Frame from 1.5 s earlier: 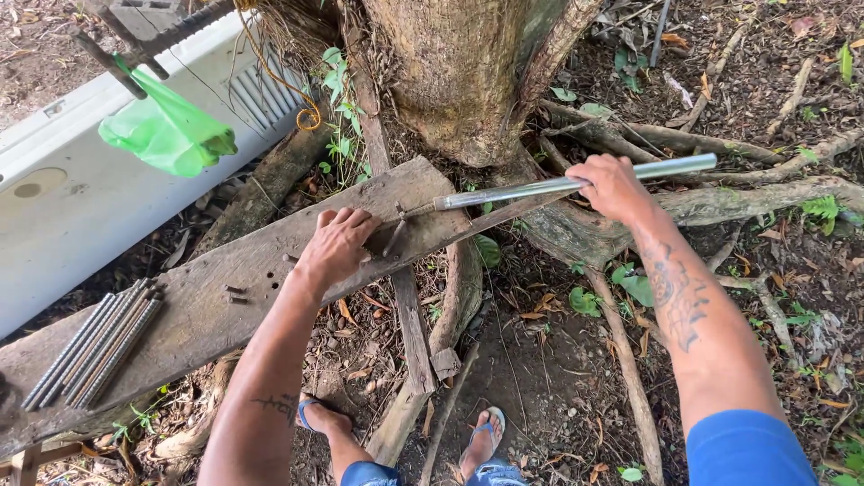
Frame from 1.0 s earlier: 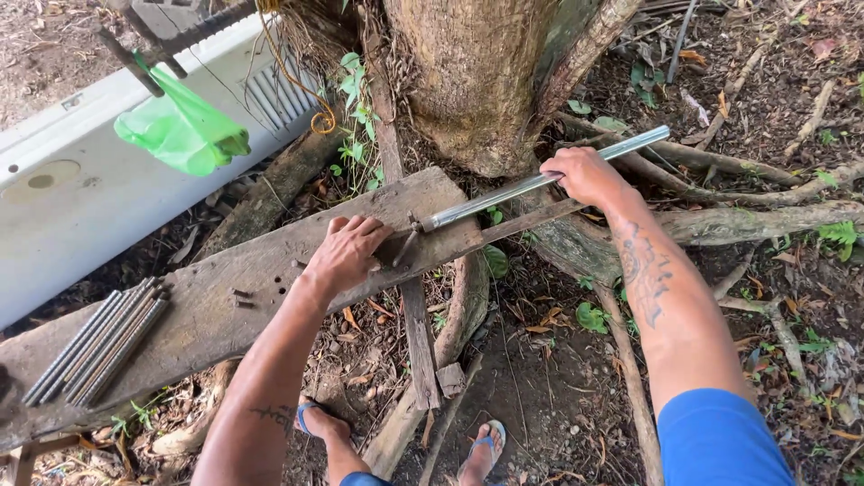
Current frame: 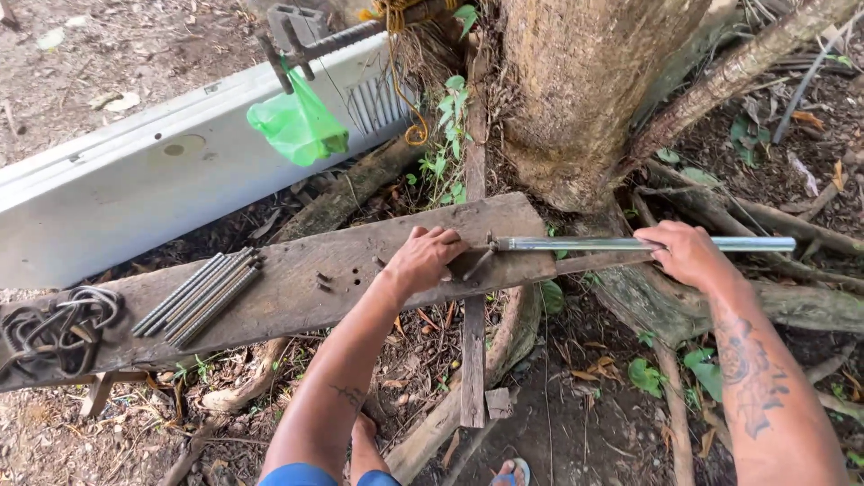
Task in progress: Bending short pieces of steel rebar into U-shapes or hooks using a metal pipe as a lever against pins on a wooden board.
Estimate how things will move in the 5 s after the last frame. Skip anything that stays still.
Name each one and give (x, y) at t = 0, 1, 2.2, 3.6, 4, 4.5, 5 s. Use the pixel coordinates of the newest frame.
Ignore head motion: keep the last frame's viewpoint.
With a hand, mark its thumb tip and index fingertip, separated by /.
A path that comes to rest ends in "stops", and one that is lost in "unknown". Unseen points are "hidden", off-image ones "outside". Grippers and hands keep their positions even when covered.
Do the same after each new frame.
shiny metal pipe: (645, 244) (631, 244) (640, 268) (643, 275) (643, 296) (643, 294) (642, 288)
hooked short rebar piece: (479, 247) (471, 248) (485, 255) (467, 276) (464, 272) (471, 270) (479, 267)
left hand: (446, 282)/(467, 246) (439, 282)/(460, 247) (458, 293)/(472, 253) (447, 316)/(456, 252) (444, 315)/(452, 238) (449, 313)/(461, 265) (457, 307)/(468, 263)
right hand: (652, 253)/(637, 234) (645, 250)/(630, 237) (702, 275)/(707, 273) (736, 289)/(753, 292) (745, 324)/(760, 329) (737, 318)/(751, 315) (738, 310)/(748, 316)

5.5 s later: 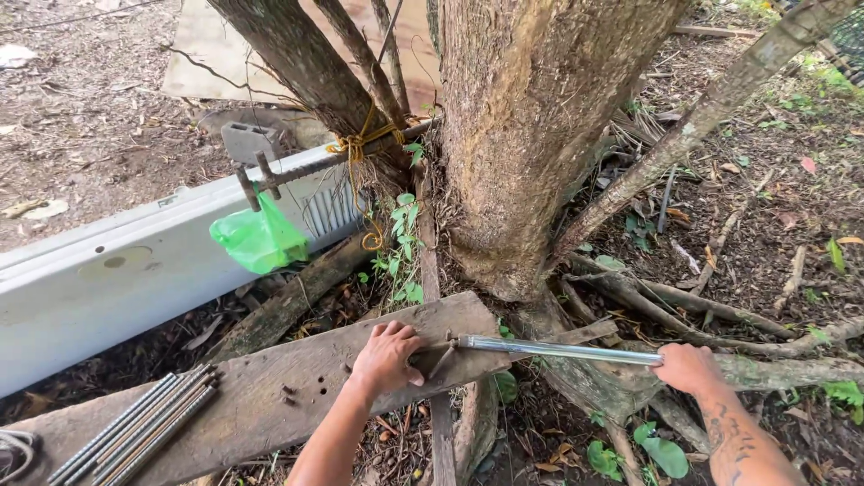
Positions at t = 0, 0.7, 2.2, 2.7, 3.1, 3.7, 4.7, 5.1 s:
shiny metal pipe: (570, 351) (570, 347) (577, 358) (558, 409) (538, 451) (533, 438) (536, 473) (535, 450)
hooked short rebar piece: (435, 346) (436, 342) (420, 346) (408, 343) (417, 340) (423, 339) (417, 355) (417, 355)
left hand: (418, 385)/(424, 341) (419, 383)/(427, 336) (400, 388)/(412, 341) (391, 382)/(402, 338) (402, 379)/(411, 336) (404, 379)/(412, 333) outside outside
right hand: (651, 366)/(661, 367) (653, 364)/(663, 365) (661, 389)/(672, 385) outside outside outside outside outside

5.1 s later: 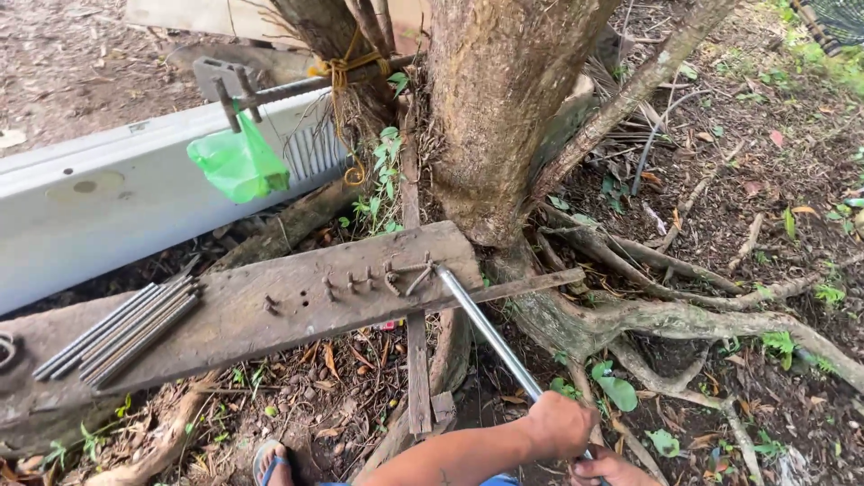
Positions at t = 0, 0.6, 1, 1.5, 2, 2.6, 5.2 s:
shiny metal pipe: (516, 367) (514, 348) (504, 343) (468, 389) (451, 360) (455, 382) hidden
left hand: (583, 439)/(580, 428) (588, 426)/(581, 418) (578, 442)/(575, 436) outside outside outside/(478, 479) unknown
right hand: (576, 470)/(583, 472) (581, 464)/(590, 466) (571, 485)/(571, 454) outside outside (445, 419)/(437, 415) unknown

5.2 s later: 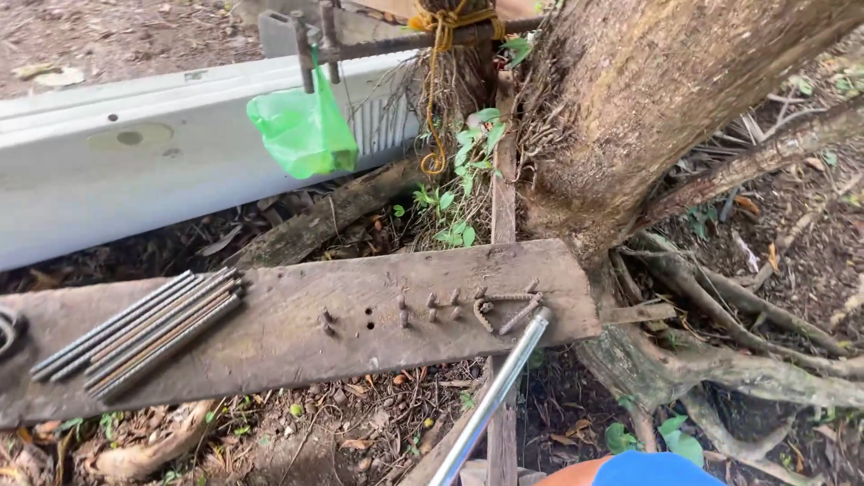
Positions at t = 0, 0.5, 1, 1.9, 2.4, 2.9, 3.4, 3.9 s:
shiny metal pipe: hidden hidden (421, 432) (388, 433) (402, 412) (414, 398) (439, 415) (460, 386)

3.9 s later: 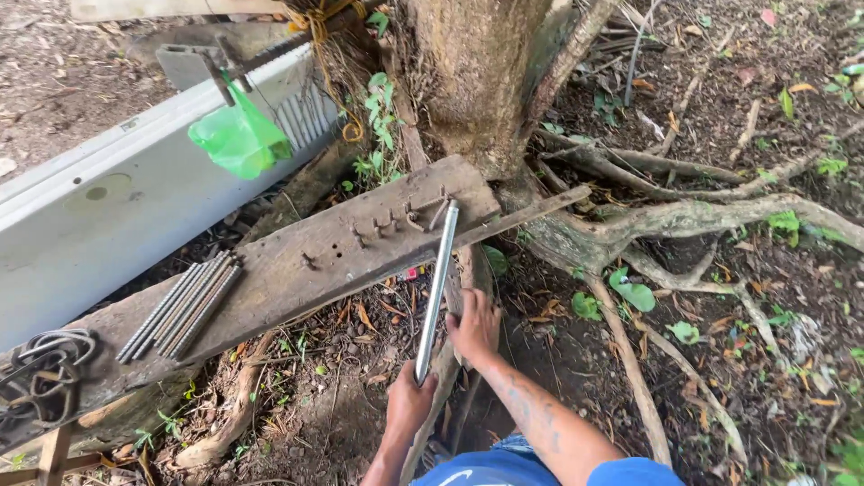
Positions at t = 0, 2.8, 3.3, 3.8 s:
shiny metal pipe: (436, 293) hidden hidden outside
hooked short rebar piece: (427, 207) (447, 183) (397, 191) (224, 330)
right hand: (451, 317)/(467, 290) (464, 188)/(462, 182) (427, 195)/(425, 185) (254, 325)/(249, 319)

